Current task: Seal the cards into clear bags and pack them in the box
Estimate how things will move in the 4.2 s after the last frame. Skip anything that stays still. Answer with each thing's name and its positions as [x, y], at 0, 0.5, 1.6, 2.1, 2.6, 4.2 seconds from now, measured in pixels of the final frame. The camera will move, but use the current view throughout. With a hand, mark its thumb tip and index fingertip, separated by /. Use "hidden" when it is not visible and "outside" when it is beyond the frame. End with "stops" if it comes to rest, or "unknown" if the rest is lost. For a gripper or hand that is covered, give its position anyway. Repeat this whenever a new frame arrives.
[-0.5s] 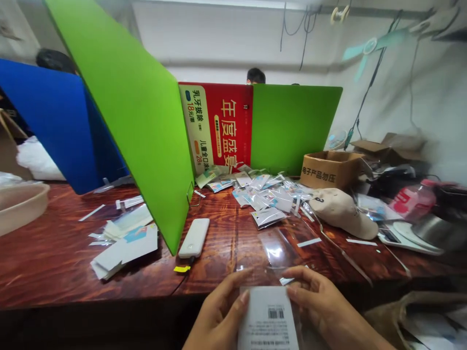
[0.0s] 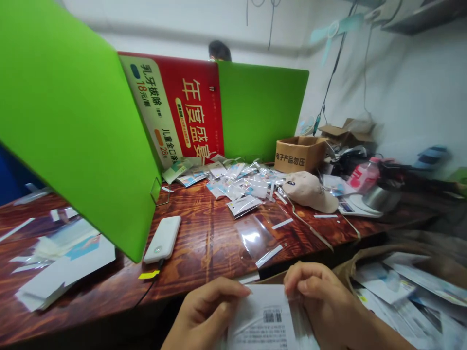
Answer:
white card in clear bag: [261, 319] [300, 319] hidden hidden hidden hidden
greenish card in clear bag: [175, 172] [175, 172] [175, 172] [173, 170] [206, 170] hidden
white card in clear bag: [244, 205] [244, 205] [244, 205] [244, 205] [244, 205] [228, 219]
right hand: [294, 289]/[289, 293] [338, 295]/[325, 286] unknown

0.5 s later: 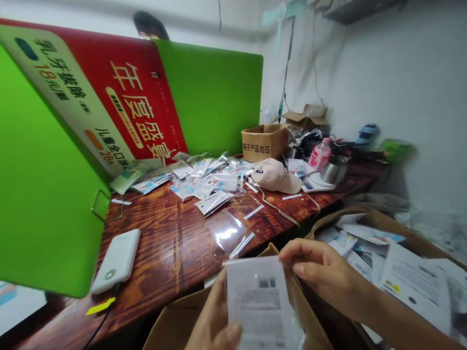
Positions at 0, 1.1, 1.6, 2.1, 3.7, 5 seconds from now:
greenish card in clear bag: [128, 178] [128, 178] [124, 177] [155, 173] hidden hidden
white card in clear bag: [214, 202] [214, 202] [214, 202] [214, 202] [197, 220] [173, 287]
left hand: [237, 310]/[239, 261] [156, 200]/[150, 195] [135, 191]/[129, 186] [146, 186]/[160, 177] unknown

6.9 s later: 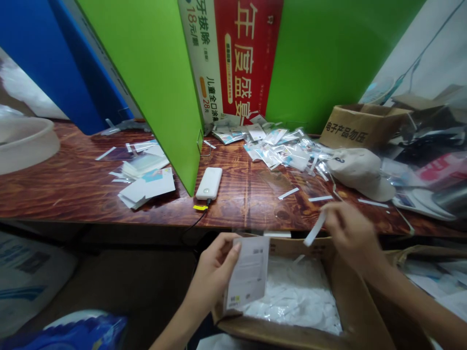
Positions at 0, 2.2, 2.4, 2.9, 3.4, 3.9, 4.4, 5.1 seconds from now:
white card in clear bag: hidden [284, 150] [305, 176] [290, 230] [293, 238] [304, 264] [299, 284] [285, 283]
white adhesive backing strip: hidden hidden hidden [307, 247] [344, 255] [336, 248] [291, 235] [292, 243]
left hand: [244, 243]/[246, 246] [287, 164]/[287, 159] [300, 176]/[306, 168] [268, 230]/[288, 205] [262, 231]/[277, 210] [300, 278]/[315, 255] [287, 261]/[287, 235] [282, 267]/[292, 251]
right hand: [321, 218]/[315, 223] [395, 218]/[396, 203] [316, 192]/[318, 171] [338, 249]/[346, 226] [315, 272]/[296, 244] [325, 271]/[316, 259] [308, 249]/[299, 235] [301, 240]/[298, 253]

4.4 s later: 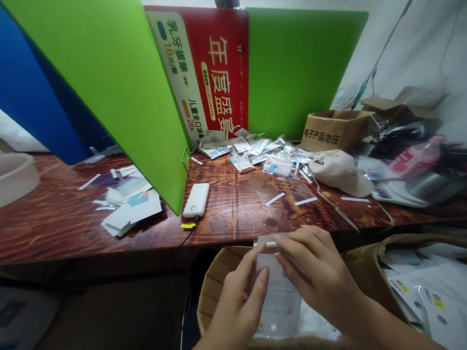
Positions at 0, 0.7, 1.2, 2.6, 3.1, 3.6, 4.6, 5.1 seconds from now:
white card in clear bag: [277, 292] [267, 293] [230, 293] [289, 302] hidden hidden hidden hidden
white card in clear bag: hidden hidden hidden [279, 167] [279, 167] [282, 163] [293, 189] [291, 232]
left hand: [267, 270]/[268, 244] [265, 276]/[275, 259] [228, 265]/[229, 272] [283, 309]/[259, 248] [288, 186]/[290, 172] [278, 173]/[280, 165] [280, 188]/[296, 169] [273, 231]/[290, 207]
right hand: [283, 255]/[272, 243] [279, 247]/[277, 260] unknown

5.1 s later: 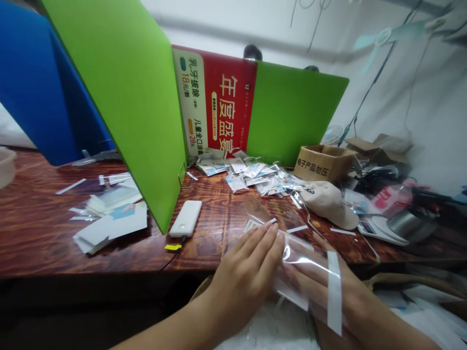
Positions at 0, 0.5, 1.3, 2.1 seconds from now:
white card in clear bag: [285, 264] [280, 333] outside outside
left hand: [267, 262]/[285, 237] [264, 313]/[275, 280] [262, 325]/[275, 295] [232, 314]/[233, 302]
right hand: [309, 295]/[281, 271] [281, 291]/[270, 284] [270, 288]/[263, 296] [278, 312]/[271, 305]

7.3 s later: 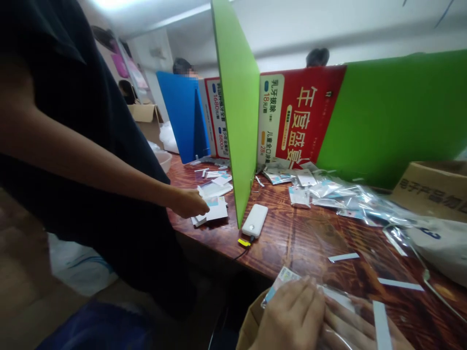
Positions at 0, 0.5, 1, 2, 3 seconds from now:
white card in clear bag: [310, 303] [309, 332] outside outside outside

